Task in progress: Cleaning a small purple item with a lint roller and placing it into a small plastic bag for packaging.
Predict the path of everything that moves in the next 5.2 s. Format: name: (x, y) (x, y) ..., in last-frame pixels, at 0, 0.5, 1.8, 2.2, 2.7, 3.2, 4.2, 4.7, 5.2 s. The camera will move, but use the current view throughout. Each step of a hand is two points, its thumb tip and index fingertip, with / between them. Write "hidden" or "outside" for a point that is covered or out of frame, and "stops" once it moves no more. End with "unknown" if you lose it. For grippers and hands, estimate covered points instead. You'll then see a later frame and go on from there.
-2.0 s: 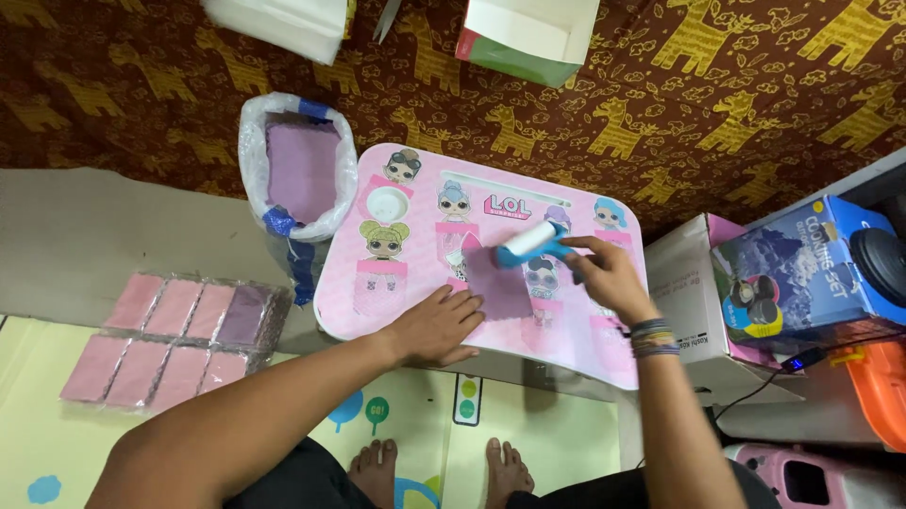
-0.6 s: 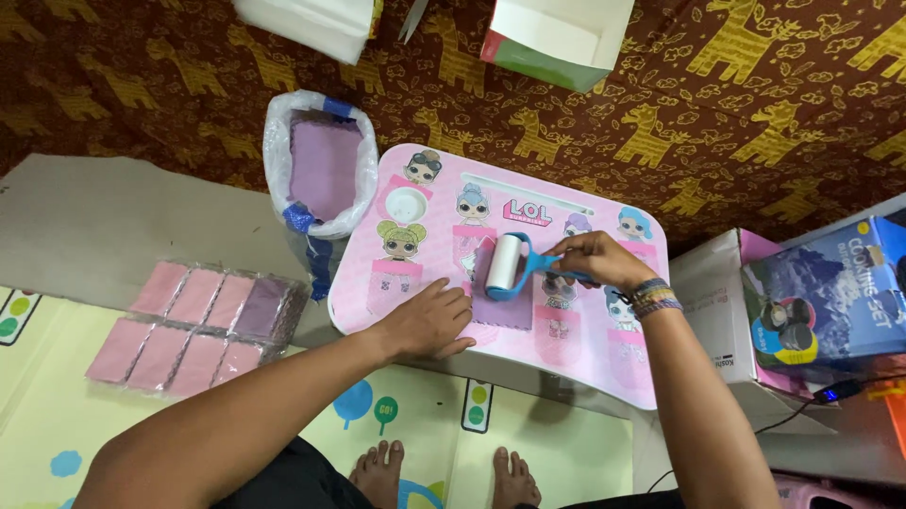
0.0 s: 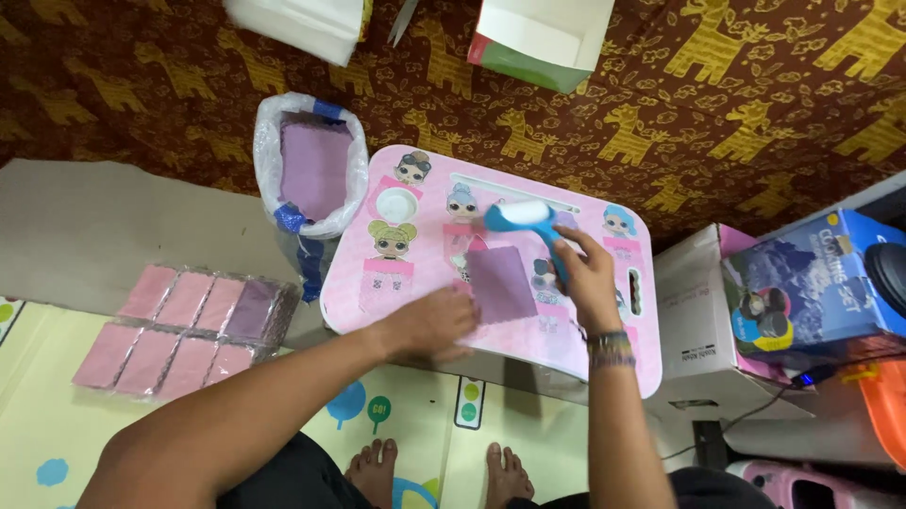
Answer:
blue lint roller: (531, 223) (535, 293) (544, 322) (520, 286) (506, 253) (527, 307) (490, 235) (485, 241) (615, 174)
left hand: (467, 360)/(473, 329) (462, 338)/(476, 295) (459, 355)/(482, 309) (457, 362)/(485, 314) (460, 363)/(485, 313) (456, 362)/(476, 309) (435, 336)/(450, 269) (416, 348)/(453, 293) (417, 329)/(451, 291)
right hand: (557, 244)/(553, 230) (553, 313)/(556, 299) (566, 344)/(567, 327) (536, 303)/(542, 289) (520, 269)/(526, 256) (545, 334)/(550, 316) (505, 250)/(508, 240) (489, 252)/(480, 253) (621, 175)/(598, 173)

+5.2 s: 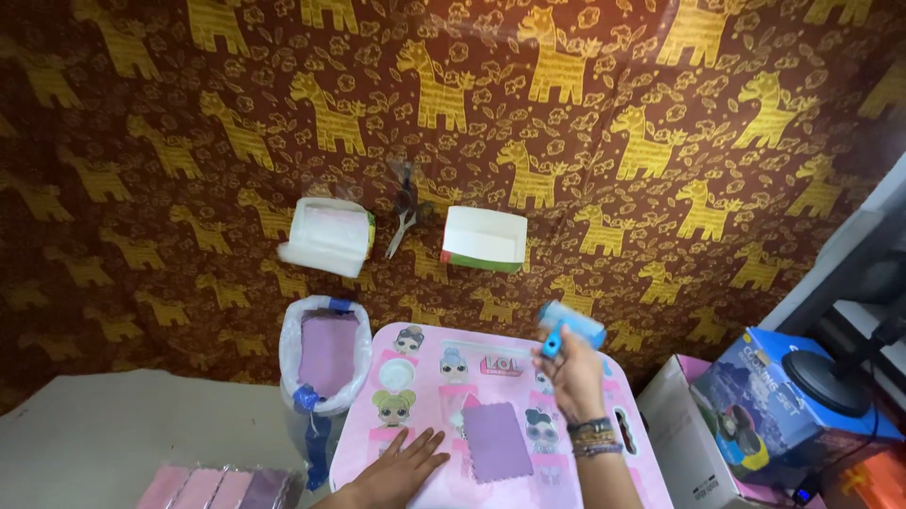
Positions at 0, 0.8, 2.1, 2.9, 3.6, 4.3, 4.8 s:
blue lint roller: (565, 328) (488, 259) (478, 264) stops
small purple cloth: (497, 441) (497, 441) (481, 469) (482, 457) stops
left hand: (413, 502)/(443, 455) outside/(445, 450) outside/(463, 466) (464, 471)/(441, 473) (465, 462)/(445, 468) stops
right hand: (564, 329)/(547, 329) (498, 269)/(483, 276) outside/(495, 487) (506, 466)/(506, 466) (504, 467)/(513, 441) stops

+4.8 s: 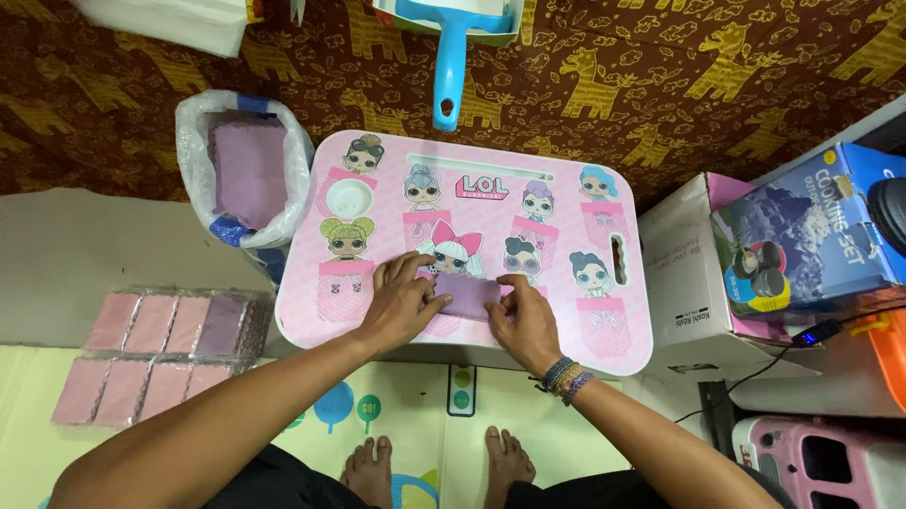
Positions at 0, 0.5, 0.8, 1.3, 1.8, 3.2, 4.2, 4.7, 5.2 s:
blue lint roller: (453, 40) (453, 40) (453, 40) (453, 40) (453, 40) (485, 278) (452, 241) (486, 259) (468, 252)
small purple cloth: (466, 296) (465, 297) (458, 295) (452, 276) (454, 266) (434, 283) stops
left hand: (447, 302)/(426, 305) (446, 304)/(424, 303) (448, 313)/(427, 260) (439, 331)/(431, 282) (439, 334)/(430, 296) (450, 379)/(464, 320) (448, 377)/(463, 321) stops
right hand: (488, 304)/(500, 283) (490, 307)/(487, 297) (491, 291)/(481, 280) (471, 285)/(465, 255) (460, 260)/(472, 231) (513, 317)/(509, 282) (482, 264)/(474, 240) (524, 281)/(515, 257) (499, 275)/(489, 251)

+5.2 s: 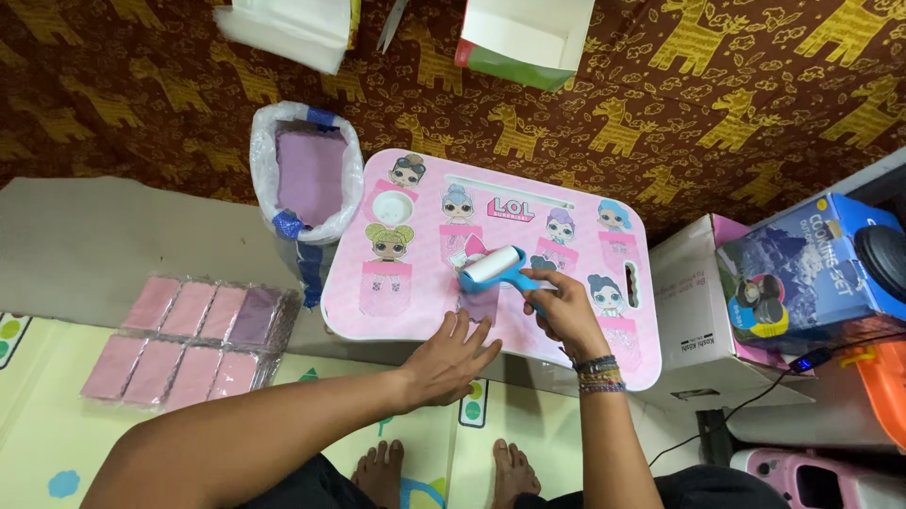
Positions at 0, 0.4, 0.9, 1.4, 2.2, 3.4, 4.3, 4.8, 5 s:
blue lint roller: (503, 273) (491, 262) (488, 283) (489, 327) (502, 283) (494, 260) (506, 292) (488, 276) (480, 268)
left hand: (471, 386)/(496, 337) (471, 389)/(495, 337) (462, 427)/(498, 411) (448, 425)/(484, 405) (474, 394)/(496, 339) (457, 427)/(503, 391) (468, 394)/(494, 347) (469, 390)/(492, 339) (469, 386)/(489, 338)
right hand: (531, 295)/(521, 273) (518, 280)/(510, 263) (497, 311)/(503, 292) (495, 362)/(502, 337) (532, 290)/(518, 280) (516, 289)/(512, 264) (537, 321)/(526, 297) (519, 292)/(505, 275) (510, 283)/(498, 267)

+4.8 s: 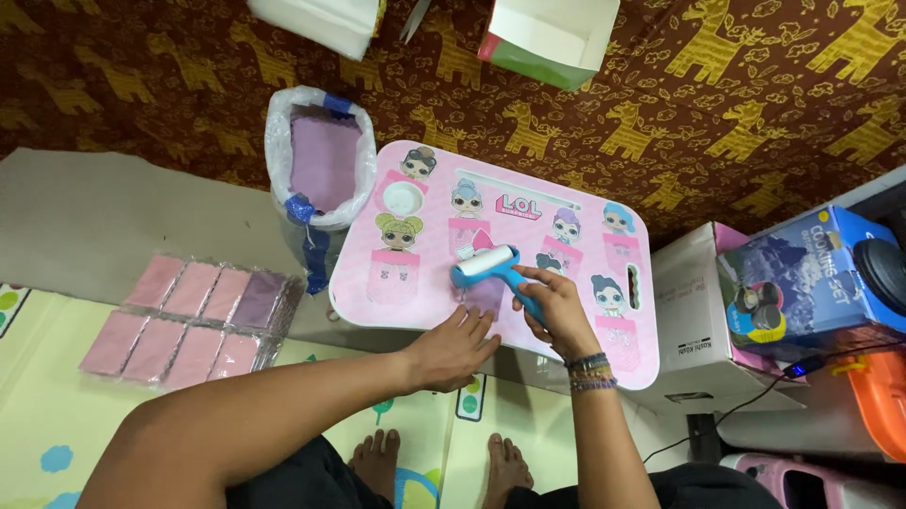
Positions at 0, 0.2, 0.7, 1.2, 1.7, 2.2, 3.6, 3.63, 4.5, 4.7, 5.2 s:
blue lint roller: (495, 270) (488, 262) (484, 247) (497, 260) (677, 142) (581, 49) (573, 70) stops
small clear plastic bag: hidden hidden hidden hidden hidden hidden hidden hidden (350, 73) (464, 248) (525, 249)
left hand: (471, 381)/(496, 332) (470, 377)/(493, 331) (471, 374)/(491, 330) (436, 342)/(469, 312) (444, 320)/(452, 293) (441, 313)/(458, 289) (319, 64)/(331, 41) (312, 56)/(327, 25) (371, 101)/(379, 94) (458, 265)/(462, 256) (506, 231)/(505, 228)
right hand: (526, 286)/(513, 270) (518, 278)/(506, 261) (506, 269)/(502, 252) (506, 271)/(488, 274) (640, 169)/(624, 154) (559, 94)/(543, 87) (571, 300)/(575, 286) (570, 300)/(574, 287) (571, 296)/(574, 284) (565, 291)/(573, 286) (594, 240)/(547, 262)

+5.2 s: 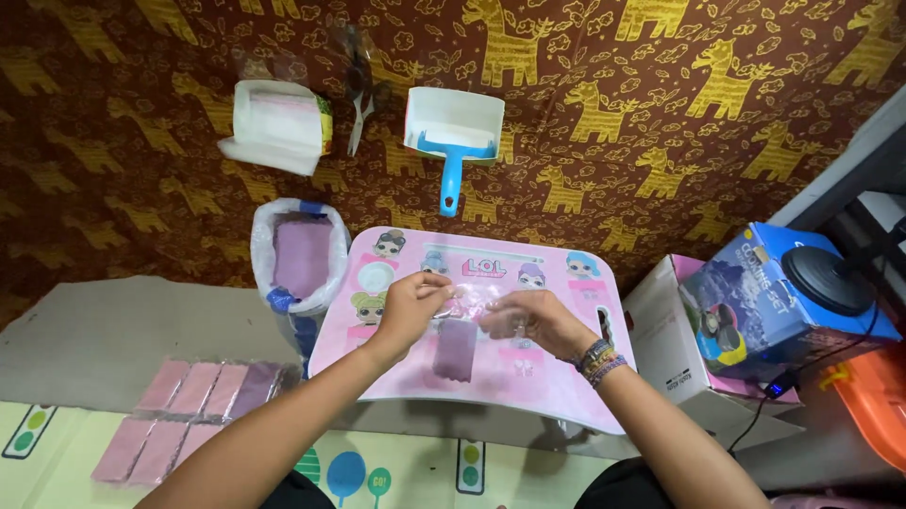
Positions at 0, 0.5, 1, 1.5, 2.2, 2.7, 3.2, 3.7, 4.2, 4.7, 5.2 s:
small purple cloth: (454, 349) (454, 349) (454, 349) (454, 349) (454, 349) (429, 370) (531, 364) (537, 339) (520, 322) (513, 307) (495, 319)
small clear plastic bag: (469, 304) (469, 312) (467, 329) (475, 313) (465, 314) (458, 306) (462, 312) (480, 319) (483, 312) (489, 307) (484, 314)
left hand: (451, 291)/(452, 288) (455, 314)/(458, 299) (461, 328)/(461, 319) (420, 280)/(464, 305) (432, 301)/(437, 292) (427, 294)/(431, 284) (430, 302)/(434, 291) (452, 317)/(458, 305) stops
right hand: (524, 287)/(489, 312) (493, 308)/(492, 320) (517, 285)/(509, 284) (490, 309)/(502, 273) (481, 335)/(482, 333) (430, 405)/(424, 354) (514, 345)/(519, 346) (521, 321)/(527, 329) (512, 307)/(514, 311) (514, 303)/(515, 275) (508, 311)/(508, 286)

